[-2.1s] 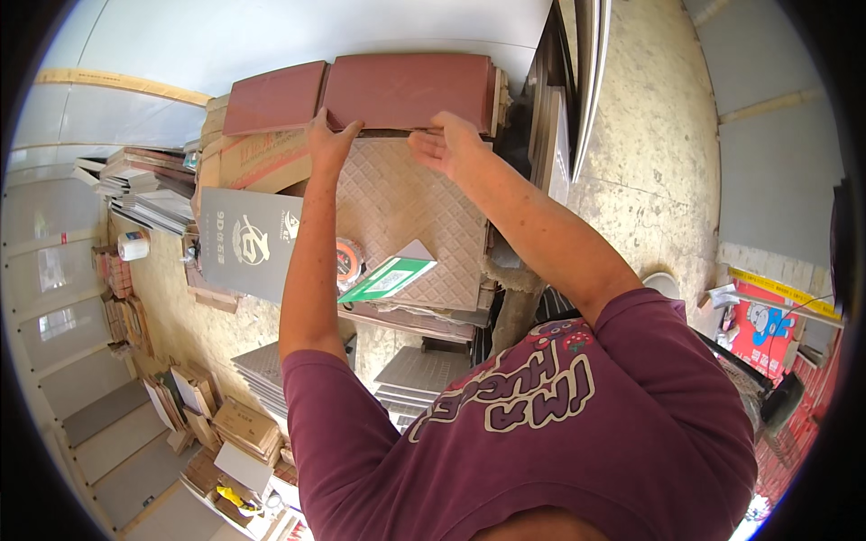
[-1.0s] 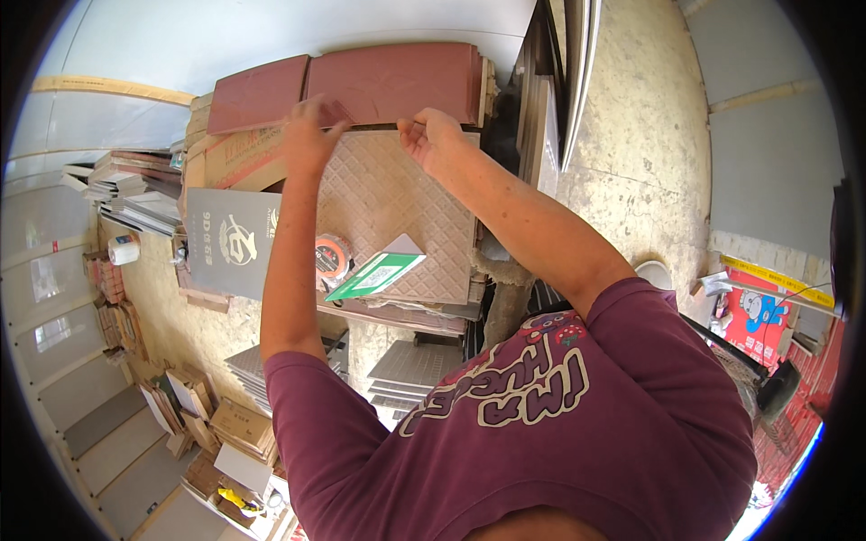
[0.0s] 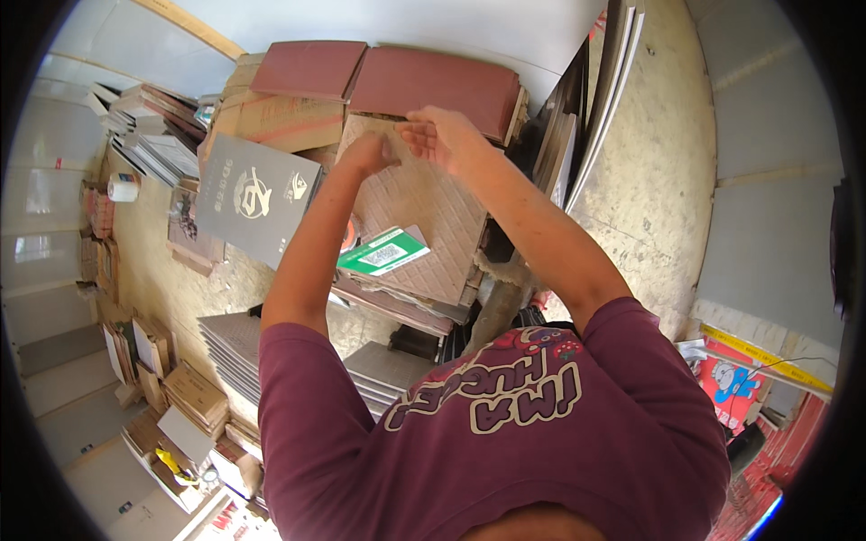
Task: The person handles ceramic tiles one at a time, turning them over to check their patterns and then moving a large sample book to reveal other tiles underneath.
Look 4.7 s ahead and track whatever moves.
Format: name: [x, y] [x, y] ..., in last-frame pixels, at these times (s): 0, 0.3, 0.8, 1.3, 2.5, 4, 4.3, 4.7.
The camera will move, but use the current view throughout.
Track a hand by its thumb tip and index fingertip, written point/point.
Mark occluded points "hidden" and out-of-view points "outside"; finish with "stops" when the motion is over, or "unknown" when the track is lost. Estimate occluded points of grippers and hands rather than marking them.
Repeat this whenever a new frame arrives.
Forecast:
right hand: [419, 116]/[411, 121] [473, 158]/[481, 158] [496, 164]/[506, 167] stops

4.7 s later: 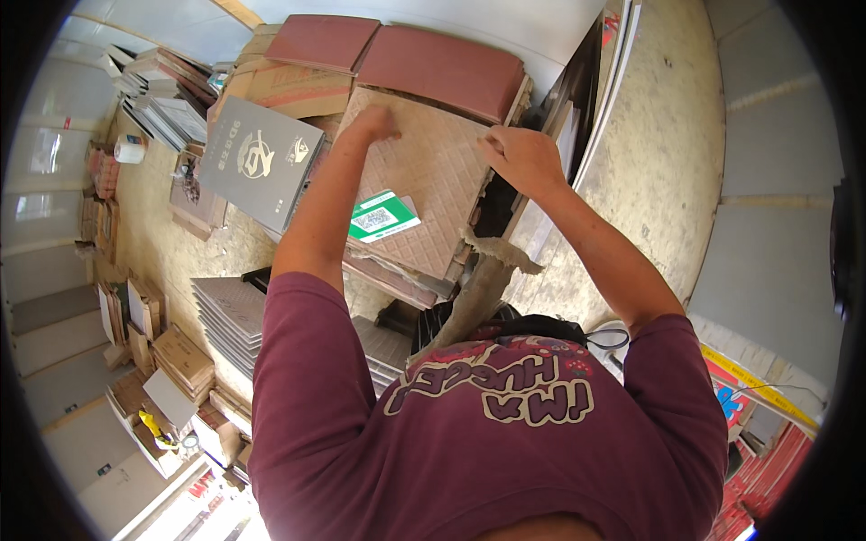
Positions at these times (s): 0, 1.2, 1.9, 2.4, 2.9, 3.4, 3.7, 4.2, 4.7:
left hand: [398, 137]/[384, 131] [404, 135]/[390, 125] [402, 135]/[389, 127] [400, 135]/[390, 123] [408, 133]/[397, 123] [403, 136]/[408, 99] [404, 141]/[402, 116] [405, 133]/[404, 115] [383, 106]/[379, 109]
right hand: [492, 143]/[499, 147] [490, 143]/[503, 144] [488, 145]/[501, 144] [490, 144]/[502, 147] [449, 130]/[458, 122] [386, 87]/[383, 94] [373, 67]/[367, 79] [366, 90]/[371, 88] [379, 79]/[385, 84]

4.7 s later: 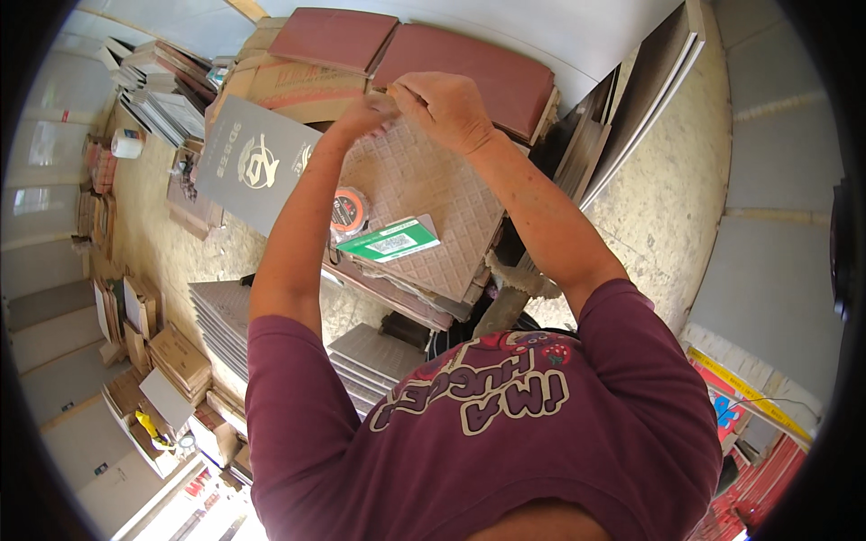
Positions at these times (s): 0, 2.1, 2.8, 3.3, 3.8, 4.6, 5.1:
reddish-brown rectangular ceramic tile: [333, 39] [314, 37] [285, 57] [332, 99] [377, 86] [440, 54] [459, 58]
left hand: [396, 114]/[392, 116] [311, 61]/[313, 65] [239, 99]/[246, 88] [251, 148]/[270, 125] [274, 105]/[297, 90] [350, 66]/[353, 49] [371, 62]/[371, 44]
right hand: [401, 88]/[407, 94] [397, 95]/[409, 99] [401, 85]/[404, 88] [400, 71]/[386, 84] [436, 86]/[426, 91] [466, 85]/[458, 88] [453, 99]/[440, 101]

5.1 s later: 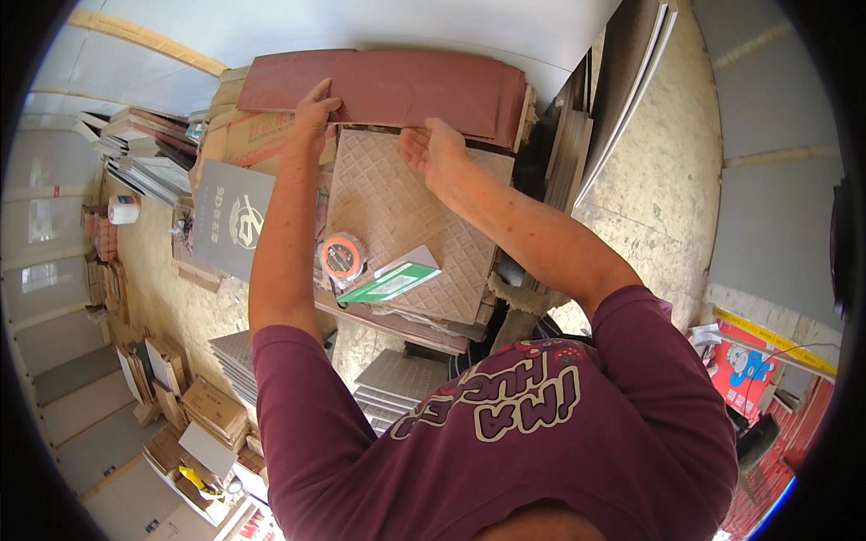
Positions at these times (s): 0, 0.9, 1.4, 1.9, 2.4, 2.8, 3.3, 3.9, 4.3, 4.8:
reddish-brown rectangular ceramic tile: [287, 78] [287, 78] [287, 78] [287, 78] [290, 82] [273, 83] [242, 114] [310, 167] [333, 147] [366, 110]
left hand: [339, 98]/[335, 78] [359, 94]/[357, 78] [316, 109]/[304, 108] [334, 105]/[314, 96] [303, 103]/[301, 104] [266, 103]/[268, 103] [210, 165]/[212, 148] [237, 212]/[258, 192] [228, 174]/[259, 157] [257, 154]/[266, 141]
right hand: [427, 120]/[415, 126] [419, 126]/[409, 133] [390, 134]/[378, 144] [394, 126]/[381, 135] [395, 123]/[383, 130] [394, 121]/[383, 127] [385, 116]/[377, 124] [373, 114]/[359, 126] [377, 123]/[369, 125] [386, 121]/[379, 119]

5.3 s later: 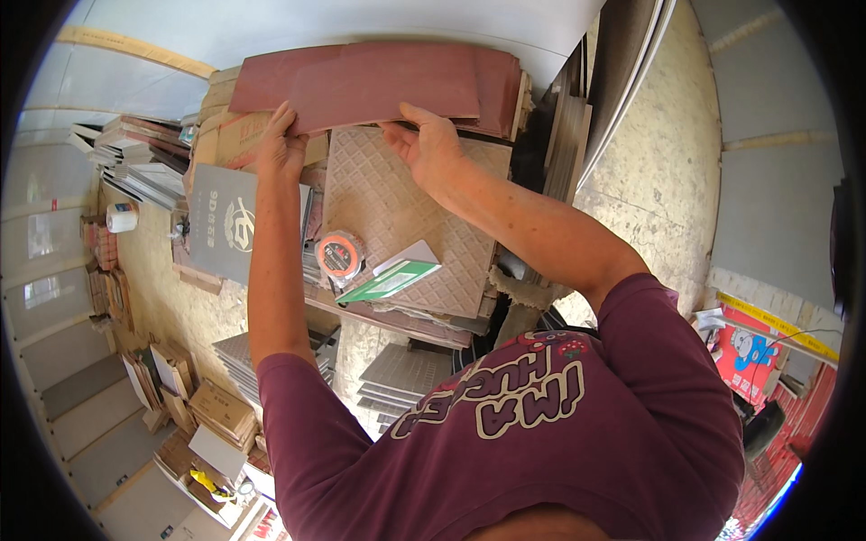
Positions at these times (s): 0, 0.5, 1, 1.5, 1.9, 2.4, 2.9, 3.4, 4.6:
reddish-brown rectangular ceramic tile: [384, 85] [406, 75] [412, 75] [423, 71] [431, 73] [425, 75] [444, 77] [434, 78] [434, 78]
left hand: [290, 109]/[290, 97] [316, 92]/[312, 80] [324, 90]/[317, 78] [325, 90]/[317, 76] [326, 90]/[316, 76] [328, 92]/[320, 78] [338, 88]/[328, 74] [319, 95]/[313, 87] [327, 105]/[306, 104]
right hand: [404, 104]/[403, 104] [415, 100]/[413, 103] [411, 108]/[404, 112] [412, 107]/[398, 117] [413, 107]/[401, 117] [387, 121]/[371, 135] [381, 115]/[369, 125] [390, 91]/[374, 99] [390, 44]/[374, 51]

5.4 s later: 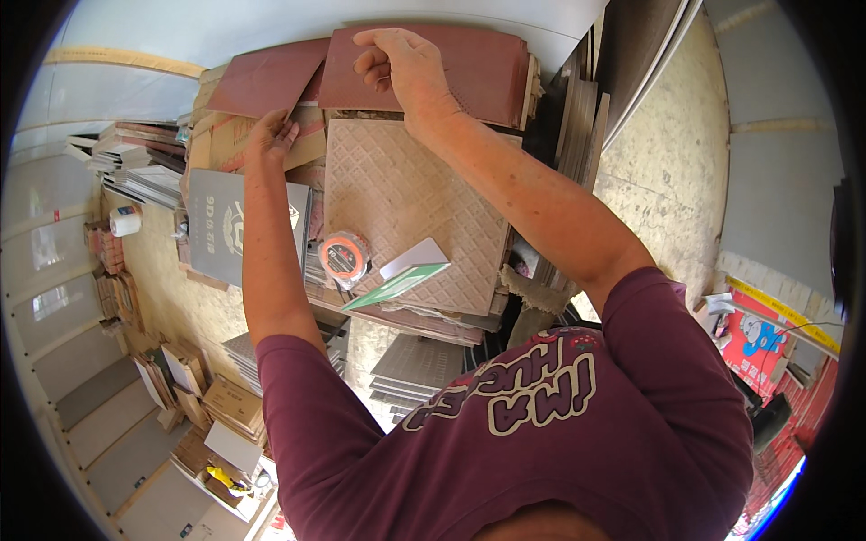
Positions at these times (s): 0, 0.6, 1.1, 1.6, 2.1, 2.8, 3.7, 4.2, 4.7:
reddish-brown rectangular ceramic tile: [268, 80] [234, 106] [240, 155] [282, 154] [309, 101] [344, 80] [400, 61] [419, 63] [425, 67]
left hand: [281, 110]/[279, 109] [216, 142]/[216, 131] [196, 243]/[203, 211] [178, 228]/[208, 193] [212, 189]/[222, 163] [238, 125]/[247, 107] [301, 77]/[304, 69] [324, 67]/[319, 63] [319, 65]/[317, 57]
right hand: [382, 36]/[359, 45] [375, 45]/[354, 54] [339, 77]/[335, 91] [332, 95]/[322, 101] [344, 93]/[336, 93] [375, 86]/[377, 91] [359, 112]/[352, 119] stops

